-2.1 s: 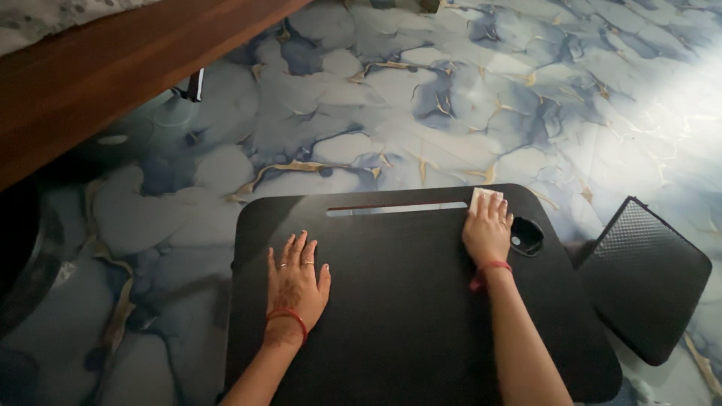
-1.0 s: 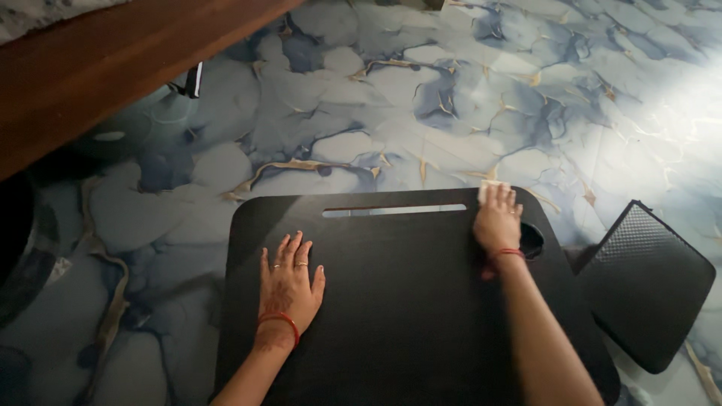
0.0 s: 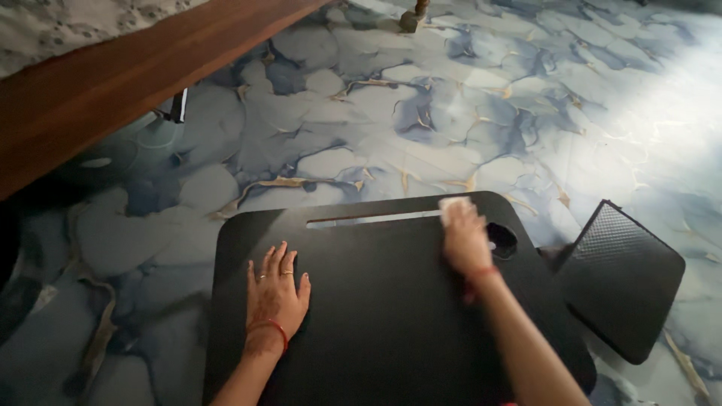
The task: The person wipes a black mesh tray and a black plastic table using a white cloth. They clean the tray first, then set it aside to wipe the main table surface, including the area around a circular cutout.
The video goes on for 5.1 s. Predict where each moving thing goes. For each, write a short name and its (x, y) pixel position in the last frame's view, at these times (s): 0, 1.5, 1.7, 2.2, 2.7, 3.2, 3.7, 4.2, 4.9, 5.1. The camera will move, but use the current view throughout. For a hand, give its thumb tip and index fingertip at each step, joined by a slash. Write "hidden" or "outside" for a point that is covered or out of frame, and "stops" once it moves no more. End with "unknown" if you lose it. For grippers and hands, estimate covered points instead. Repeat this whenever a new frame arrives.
white folded cloth: (453, 209) (469, 214) (491, 202) (529, 239) (520, 227) (460, 219) (475, 205) (463, 211) (465, 226) (422, 234)
left hand: (305, 275)/(291, 250) (392, 263)/(383, 237) (391, 264)/(383, 237) (392, 262)/(384, 237) (391, 261)/(384, 236) (391, 263)/(385, 238) (392, 263)/(386, 237) (391, 261)/(385, 236) stops
right hand: (452, 228)/(457, 204) (457, 225)/(468, 208) (476, 210)/(491, 194) (536, 264)/(527, 236) (533, 254)/(519, 226) (476, 244)/(457, 218) (483, 222)/(479, 199) (466, 235)/(464, 209) (468, 246)/(461, 219) (432, 257)/(425, 231)

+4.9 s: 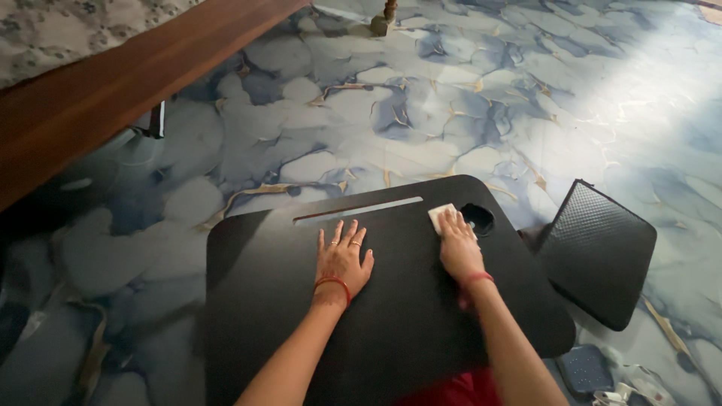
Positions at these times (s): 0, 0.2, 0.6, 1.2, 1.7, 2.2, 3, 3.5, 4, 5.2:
white folded cloth: (443, 218) (402, 228) (492, 237) (473, 250) (486, 198) (501, 214) (458, 239) (405, 283) (530, 269) (472, 263)
left hand: (369, 252)/(361, 229) (368, 253)/(361, 229) (368, 254)/(361, 229) (369, 254)/(360, 229) (370, 253)/(363, 229) (368, 252)/(362, 229) (367, 248)/(360, 226) (365, 246)/(358, 225) (363, 247)/(357, 226) (303, 265)/(281, 242)
right hand: (447, 237)/(438, 211) (412, 250)/(405, 224) (495, 260)/(493, 233) (483, 277)/(477, 251) (488, 213)/(486, 192) (500, 232)/(500, 210) (467, 262)/(463, 235) (418, 315)/(413, 280) (528, 292)/(532, 264) (469, 280)/(471, 258)

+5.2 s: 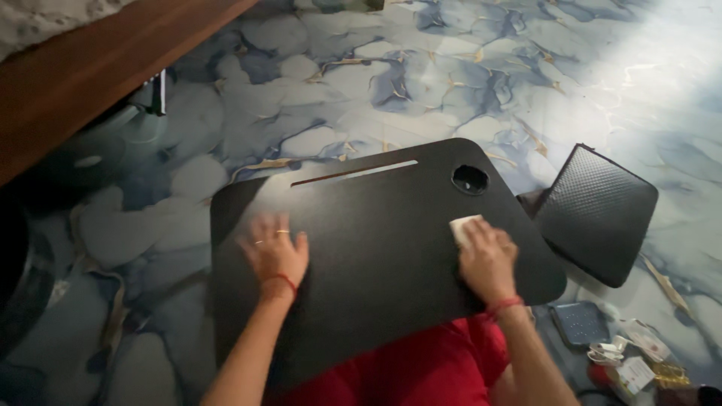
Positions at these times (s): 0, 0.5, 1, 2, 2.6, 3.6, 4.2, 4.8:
white folded cloth: (466, 230) (518, 246) (491, 254) (444, 194) (324, 199) (303, 181) (245, 217) (405, 204)
black plastic lap table: (375, 248) (375, 264) (386, 274) (362, 267) stops
left hand: (302, 236)/(281, 215) (250, 241)/(218, 229) (269, 234)/(242, 213) (263, 238)/(242, 217) (266, 238)/(245, 217) (266, 237)/(247, 219) (243, 228)/(226, 216) (249, 227)/(240, 215)
right hand: (464, 246)/(465, 225) (510, 257)/(516, 238) (482, 272)/(491, 247) (435, 207)/(442, 186) (322, 204)/(324, 193) (297, 198)/(302, 175) (255, 252)/(239, 228) (396, 219)/(401, 197)

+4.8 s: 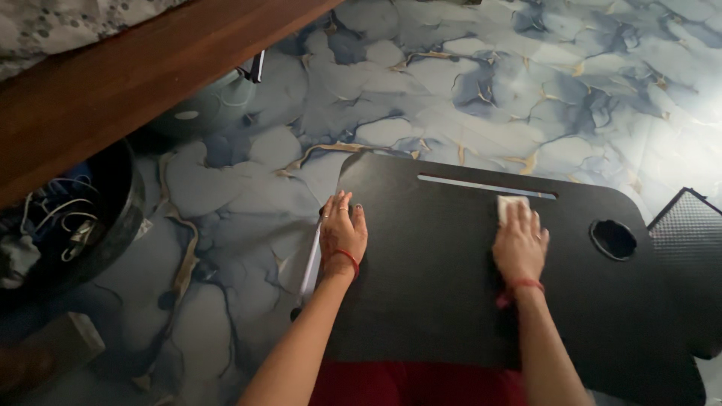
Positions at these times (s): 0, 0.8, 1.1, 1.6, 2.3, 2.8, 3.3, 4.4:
white folded cloth: (512, 210) (459, 191) (405, 195) (450, 188) (416, 187) (378, 184) (402, 163) (327, 272)
left hand: (358, 206)/(348, 193) (363, 209)/(352, 195) (364, 207)/(353, 195) (362, 210)/(353, 198) (361, 210)/(353, 201) (353, 208)/(342, 193) (359, 207)/(338, 188) (292, 226)/(300, 219)
right hand: (500, 224)/(507, 201) (453, 208)/(456, 184) (408, 216)/(409, 199) (453, 202)/(451, 183) (410, 211)/(405, 186) (382, 209)/(376, 186) (397, 182)/(396, 159) (342, 303)/(311, 286)

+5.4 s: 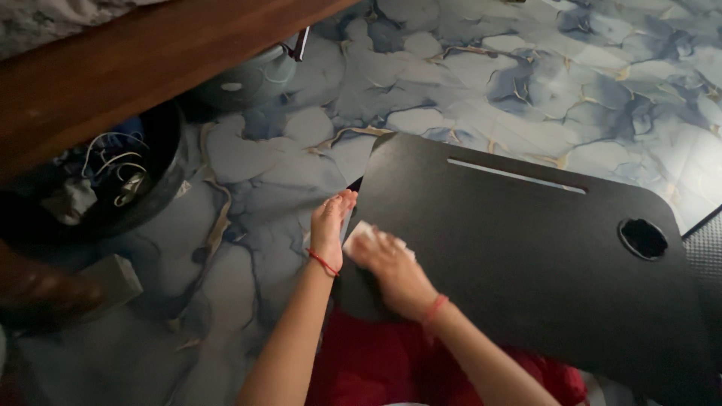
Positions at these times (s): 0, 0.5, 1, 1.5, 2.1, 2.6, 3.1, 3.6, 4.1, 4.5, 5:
white folded cloth: (362, 240) (395, 232) (410, 261) (402, 285) (398, 263) (583, 255) (495, 260) (493, 262) (684, 328) (459, 256) (672, 284)
left hand: (337, 198)/(349, 193) (355, 199)/(358, 197) (356, 203)/(361, 199) (370, 211)/(368, 203) (385, 219)/(381, 205) (382, 223)/(377, 208) (429, 226)/(422, 211) (430, 225)/(426, 210) stops
right hand: (387, 274)/(352, 245) (410, 257)/(387, 235) (430, 287)/(405, 263) (418, 320)/(405, 285) (397, 300)/(392, 261) (560, 272)/(582, 244) (492, 293)/(498, 257) (496, 297)/(499, 258) (651, 338)/(680, 313) (467, 291)/(464, 252) (638, 296)/(667, 271)

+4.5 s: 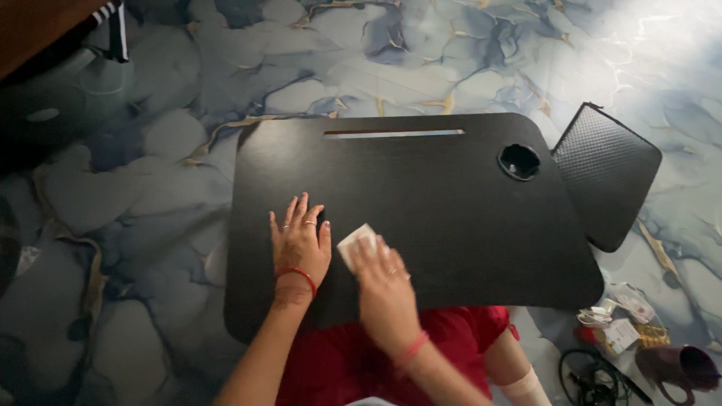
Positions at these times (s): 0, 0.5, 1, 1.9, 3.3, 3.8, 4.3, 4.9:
white folded cloth: (359, 246) (549, 208) (334, 190) (366, 160) (284, 150) (264, 224) (314, 255) (309, 180)
left hand: (326, 222)/(319, 206) (326, 221)/(320, 207) (315, 216)/(314, 205) (321, 223)/(317, 215) (311, 223)/(294, 205) (269, 217)/(244, 205) (247, 221)/(230, 210) (255, 222)/(236, 210)
right hand: (376, 278)/(361, 241) (526, 226)/(543, 198) (342, 216)/(333, 186) (344, 164)/(348, 147) (285, 176)/(281, 149) (285, 253)/(265, 242) (340, 240)/(329, 226) (305, 208)/(303, 174)

